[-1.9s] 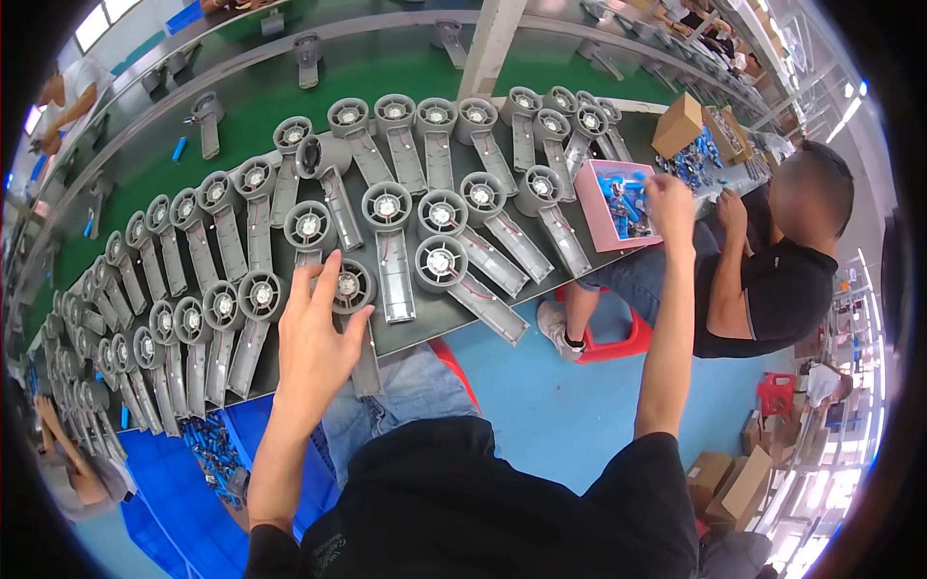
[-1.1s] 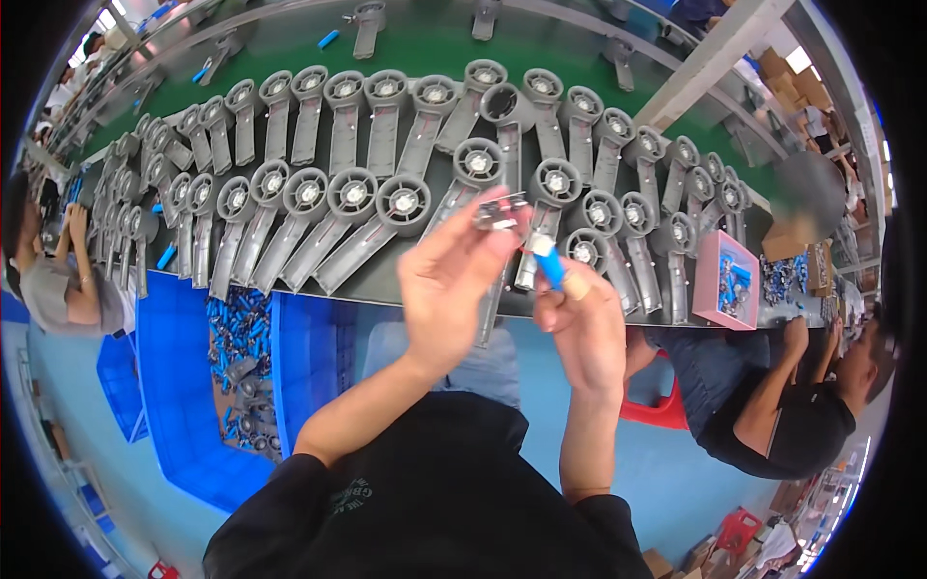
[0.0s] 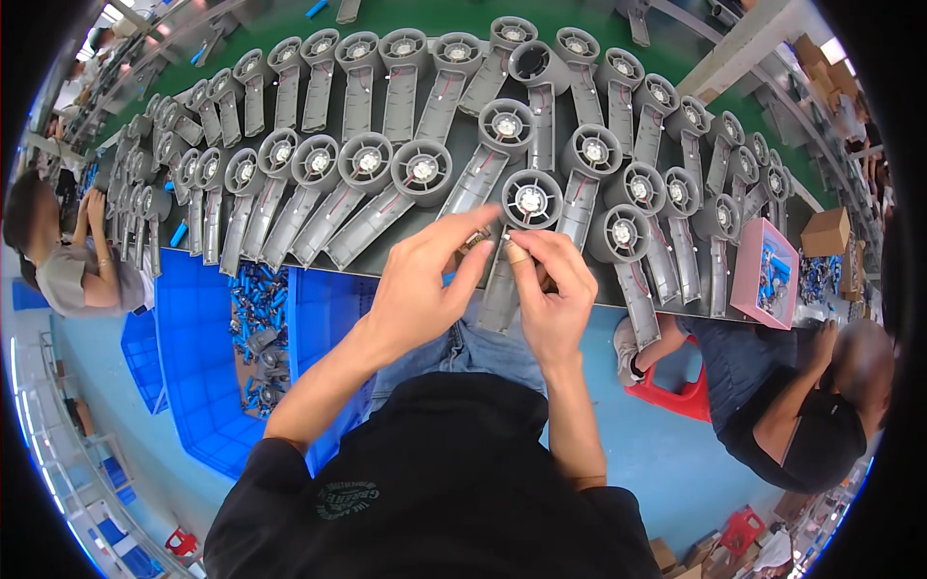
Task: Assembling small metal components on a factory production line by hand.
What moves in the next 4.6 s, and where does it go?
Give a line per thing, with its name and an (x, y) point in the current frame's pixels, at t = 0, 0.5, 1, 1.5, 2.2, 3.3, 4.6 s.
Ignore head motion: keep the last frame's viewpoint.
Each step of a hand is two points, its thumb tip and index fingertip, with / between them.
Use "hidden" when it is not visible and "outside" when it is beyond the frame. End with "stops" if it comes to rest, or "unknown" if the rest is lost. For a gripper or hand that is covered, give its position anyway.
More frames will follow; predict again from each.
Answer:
grey handheld fan housing: (514, 246) (514, 246) (514, 246) (514, 246) (508, 0) outside outside
grey handheld fan housing: hidden hidden hidden hidden outside outside (513, 236)
blue battery with wired circuit board: (472, 243) (472, 263) (480, 279) (476, 280) outside outside outside
left hand: (492, 250)/(494, 233) (486, 256)/(493, 224) (475, 261)/(496, 228) (477, 265)/(495, 239) outside/(509, 4) outside (520, 233)/(519, 185)
right hand: (513, 250)/(514, 235) (509, 251)/(514, 242) (507, 249)/(513, 241) (506, 257)/(517, 249) (560, 42)/(574, 66) outside/(486, 11) (814, 251)/(812, 254)

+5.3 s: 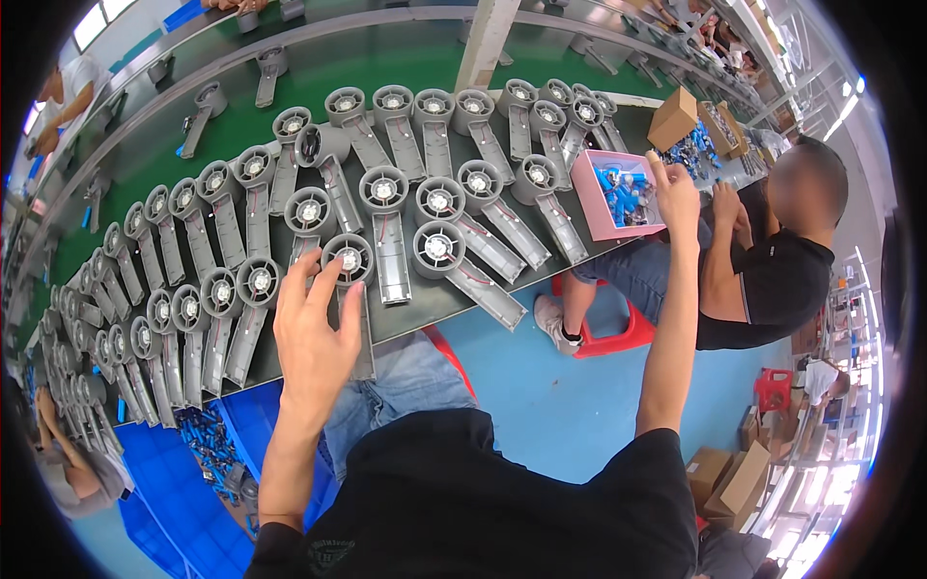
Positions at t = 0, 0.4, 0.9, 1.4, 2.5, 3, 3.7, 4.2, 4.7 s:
blue battery with wired circuit board: (663, 171) (657, 160) (659, 164) (412, 227) (319, 326) (316, 317) (342, 306) (343, 334) (340, 346)
left hand: (352, 289)/(336, 262) (347, 286)/(331, 261) (371, 274)/(360, 245) (358, 292)/(357, 254) (317, 333)/(329, 307) (339, 303)/(341, 298) (346, 319)/(336, 291) (338, 322)/(333, 290) (330, 323)/(332, 291)
right hand: (648, 156)/(654, 179) (660, 142)/(658, 173) (669, 142)/(659, 144) (480, 219)/(424, 179) (364, 312)/(361, 297) (358, 305)/(351, 292) (362, 298)/(361, 295) (359, 296)/(360, 289) (357, 299)/(353, 293)

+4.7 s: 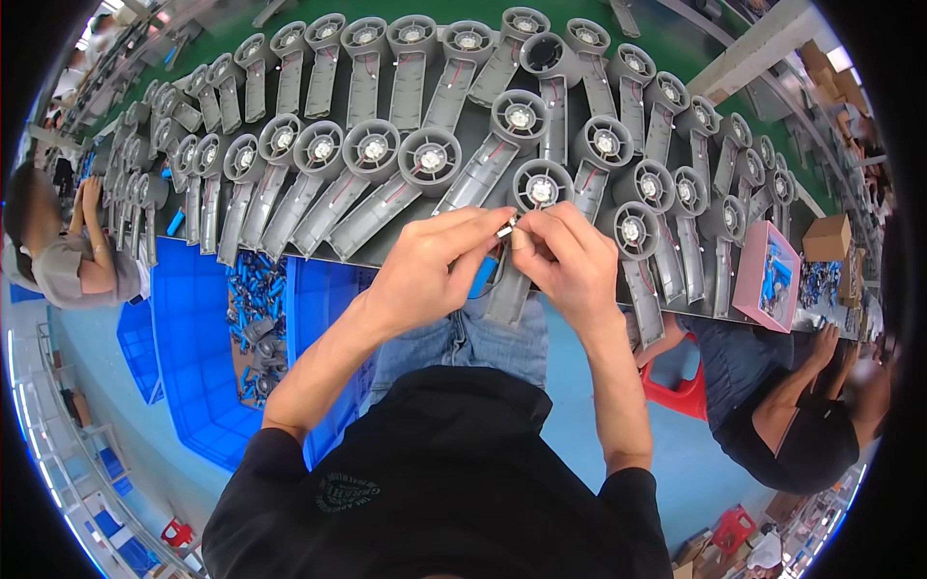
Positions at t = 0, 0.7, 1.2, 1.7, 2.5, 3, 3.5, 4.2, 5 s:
grey handheld fan housing: (524, 236) (524, 236) (524, 236) (544, 235) outside stops
grey handheld fan housing: hidden hidden hidden hidden outside outside (497, 233) (524, 238) (524, 238)
blue battery with wired circuit board: (485, 271) (482, 268) (480, 276) (519, 214) outside stops
blue battery with wired circuit board: hidden hidden hidden hidden hidden hidden (763, 288) (695, 266) hidden
left hand: (485, 241)/(509, 210) (485, 244)/(510, 211) (486, 245)/(506, 214) (505, 222)/(534, 185) outside outside (521, 213)/(527, 150) (602, 257)/(632, 198) (508, 266)/(525, 251)
right hand: (524, 231)/(527, 224) (524, 230)/(528, 223) (518, 234)/(524, 227) (540, 315)/(544, 329) outside/(490, 13) (758, 214)/(756, 237) (764, 286)/(770, 289) (729, 278)/(772, 239) (544, 270)/(551, 249)

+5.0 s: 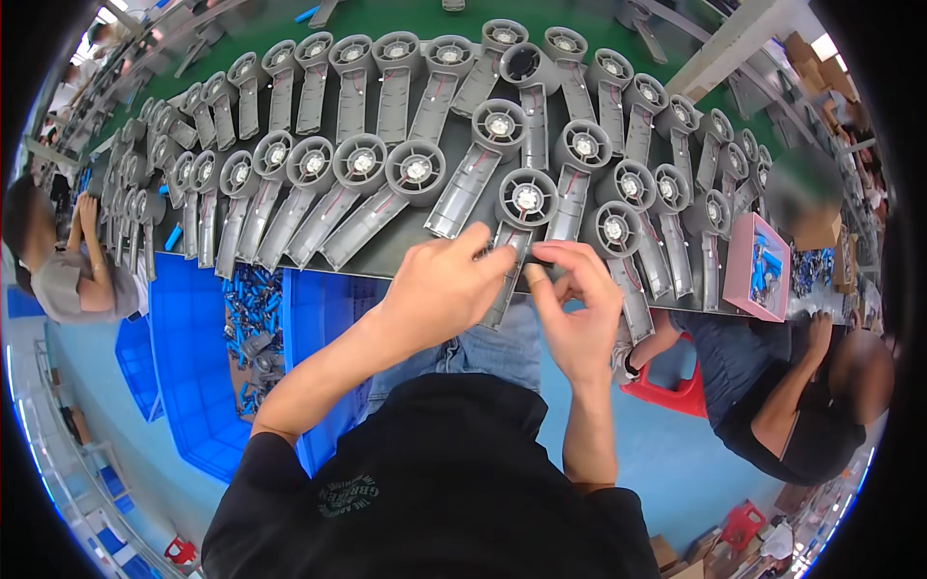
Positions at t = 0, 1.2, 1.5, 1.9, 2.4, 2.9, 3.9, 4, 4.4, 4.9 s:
grey handheld fan housing: (513, 240) (513, 240) (513, 240) (513, 240) (513, 240) (528, 37) outside stops
grey handheld fan housing: hidden hidden hidden hidden hidden outside (358, 19) (393, 103) (512, 252) (513, 249)
blue battery with wired circuit board: hidden (479, 271) (476, 285) (473, 290) (472, 287) (487, 21) outside stops
blue battery with wired circuit board: hidden hidden hidden hidden hidden hidden hidden hidden (767, 257) (626, 249)
left hand: (496, 271)/(512, 255) (478, 259)/(496, 227) (476, 256)/(495, 225) (467, 254)/(489, 224) (467, 251)/(490, 224) outside outside (408, 80)/(413, 1) (529, 244)/(541, 184) (597, 244)/(620, 168)
right hand: (531, 273)/(537, 252) (511, 242)/(517, 232) (508, 244)/(517, 236) (507, 242)/(517, 235) (513, 267)/(526, 260) (547, 77)/(563, 106) (724, 144)/(729, 177) (769, 219)/(769, 237) (772, 247)/(774, 244) (706, 232)/(717, 206)

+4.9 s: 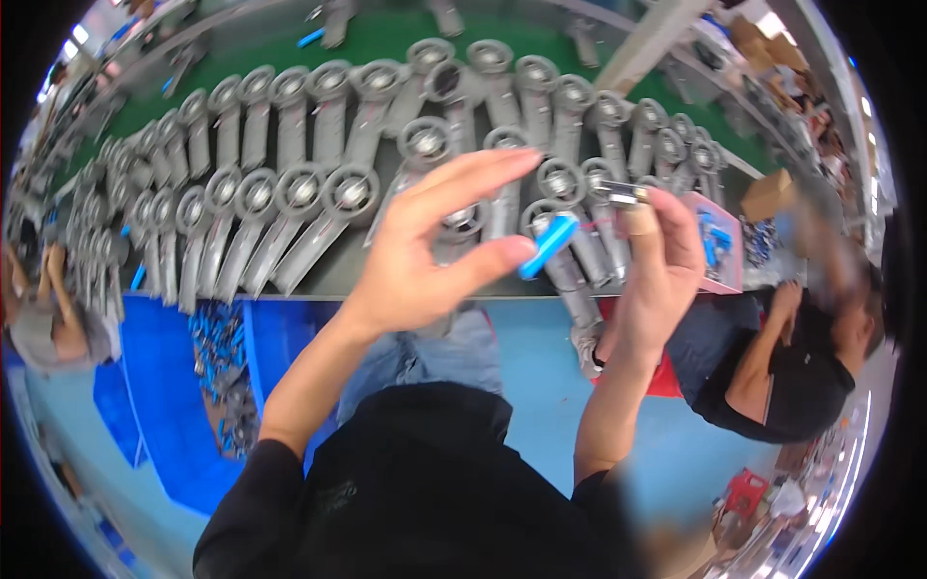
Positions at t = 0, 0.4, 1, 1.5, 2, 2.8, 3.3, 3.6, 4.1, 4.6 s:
grey handheld fan housing: (452, 253) (452, 253) (452, 253) (452, 253) (452, 253) (452, 253) (452, 253) (452, 253) (459, 117) (392, 15)
grey handheld fan housing: hidden hidden hidden hidden hidden hidden hidden hidden (293, 12) (332, 21)
blue battery with wired circuit board: (552, 243) (387, 304) (407, 259) (406, 306) (423, 259) (424, 259) (412, 295) (414, 291) (334, 63) (344, 10)
left hand: (514, 241)/(528, 168) (389, 248)/(408, 224) (438, 258)/(438, 250) (417, 265)/(420, 233) (420, 268)/(425, 241) (419, 266)/(425, 238) (415, 271)/(428, 245) (417, 271)/(433, 243) (400, 76)/(425, 76) outside
right hand: (630, 215)/(638, 188) (479, 282)/(479, 257) (449, 271)/(452, 255) (448, 256)/(453, 245) (445, 259)/(449, 246) (446, 257)/(450, 246) (448, 259)/(453, 250) (447, 266)/(454, 255) (487, 177)/(506, 201) (402, 34)/(425, 45)

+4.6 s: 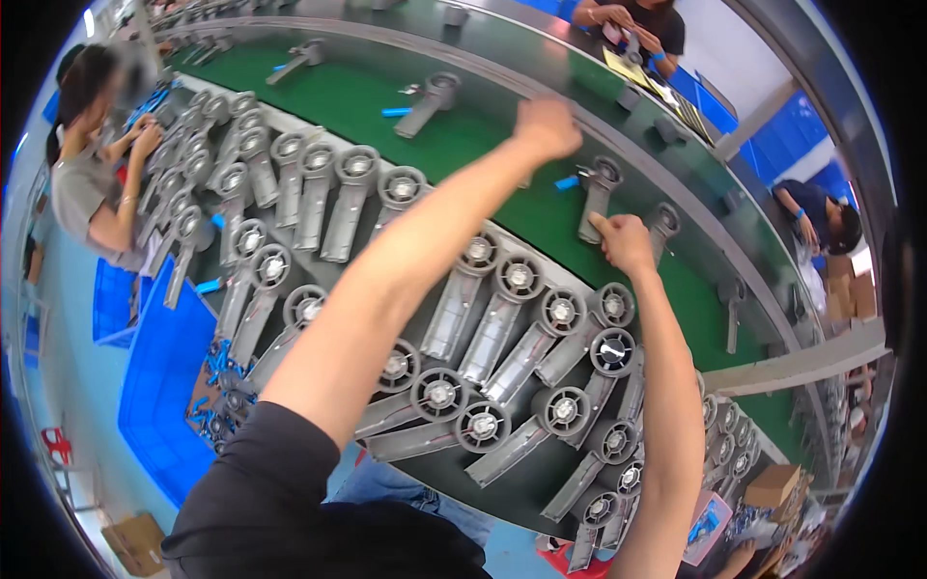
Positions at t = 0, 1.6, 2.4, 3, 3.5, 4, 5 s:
grey handheld fan housing: (597, 197) (651, 345) (651, 345) hidden hidden hidden hidden
grey handheld fan housing: (536, 152) (522, 483) stops
blue battery with wired circuit board: (569, 181) (558, 240) (558, 240) hidden hidden hidden hidden
blue battery with wired circuit board: hidden (666, 536) (438, 459) (499, 468) (480, 504) stops
left hand: (573, 129)/(565, 114) (569, 513)/(602, 496) (498, 492)/(518, 487) (503, 484)/(520, 460) (501, 487)/(521, 471) (497, 491)/(524, 474) (499, 485)/(528, 474)
right hand: (591, 215)/(601, 238) (709, 526)/(694, 526) (525, 503)/(533, 494) (520, 478)/(533, 475) (522, 481)/(530, 476) (521, 482)/(530, 477) (509, 500)/(516, 499)

